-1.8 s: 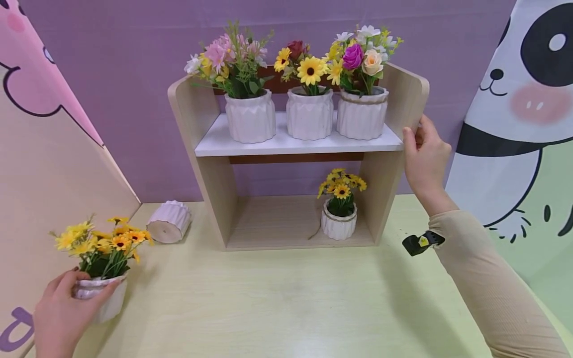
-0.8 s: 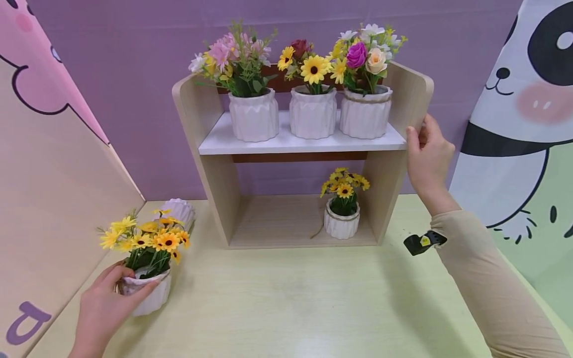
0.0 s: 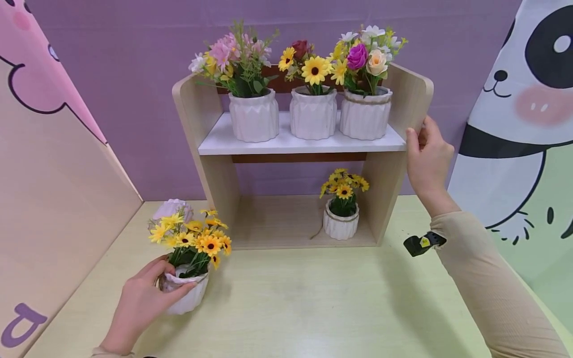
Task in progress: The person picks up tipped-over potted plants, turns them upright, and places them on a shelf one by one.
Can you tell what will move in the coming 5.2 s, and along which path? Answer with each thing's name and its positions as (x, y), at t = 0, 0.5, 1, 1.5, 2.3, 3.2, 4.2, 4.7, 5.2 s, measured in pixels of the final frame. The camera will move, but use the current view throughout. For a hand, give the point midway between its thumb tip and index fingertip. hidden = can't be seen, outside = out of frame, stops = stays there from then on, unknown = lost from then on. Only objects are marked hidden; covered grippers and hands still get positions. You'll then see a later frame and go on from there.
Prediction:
white pot of yellow daisies: (187, 268) (218, 266) (245, 256) (265, 244) (286, 225) (301, 213) (306, 206) stops
left hand: (181, 280) (208, 276) (236, 264) (255, 252) (276, 233) (291, 223) (295, 214) (283, 218) (258, 229)

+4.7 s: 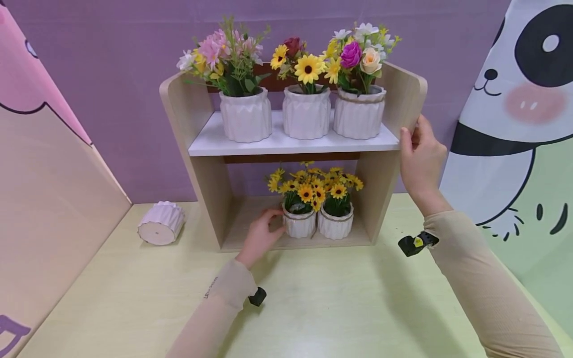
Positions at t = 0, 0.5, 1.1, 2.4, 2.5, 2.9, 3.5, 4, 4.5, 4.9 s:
left hand: (277, 219) (252, 231) (208, 235) (167, 211) (168, 210) (169, 204) (173, 206) (170, 210) (163, 212) (162, 215)

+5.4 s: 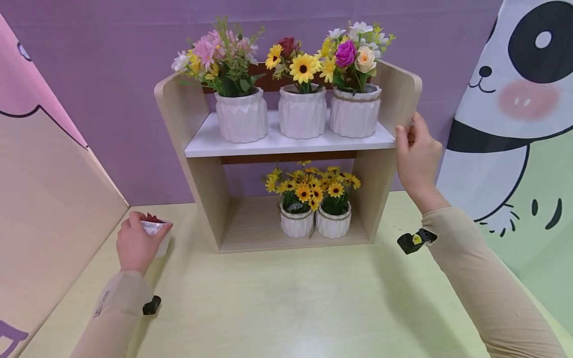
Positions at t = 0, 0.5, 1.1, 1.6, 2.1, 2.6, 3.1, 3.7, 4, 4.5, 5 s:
white pot with red succulent: (153, 236) (148, 242) (151, 252) (163, 259) (189, 264) (219, 261) (246, 245) (254, 232) (254, 227) (254, 220) (253, 220)
left hand: (153, 221) (146, 229) (145, 239) (156, 247) (182, 254) (211, 254) (238, 239) (246, 229) (246, 225) (246, 218) (240, 215)

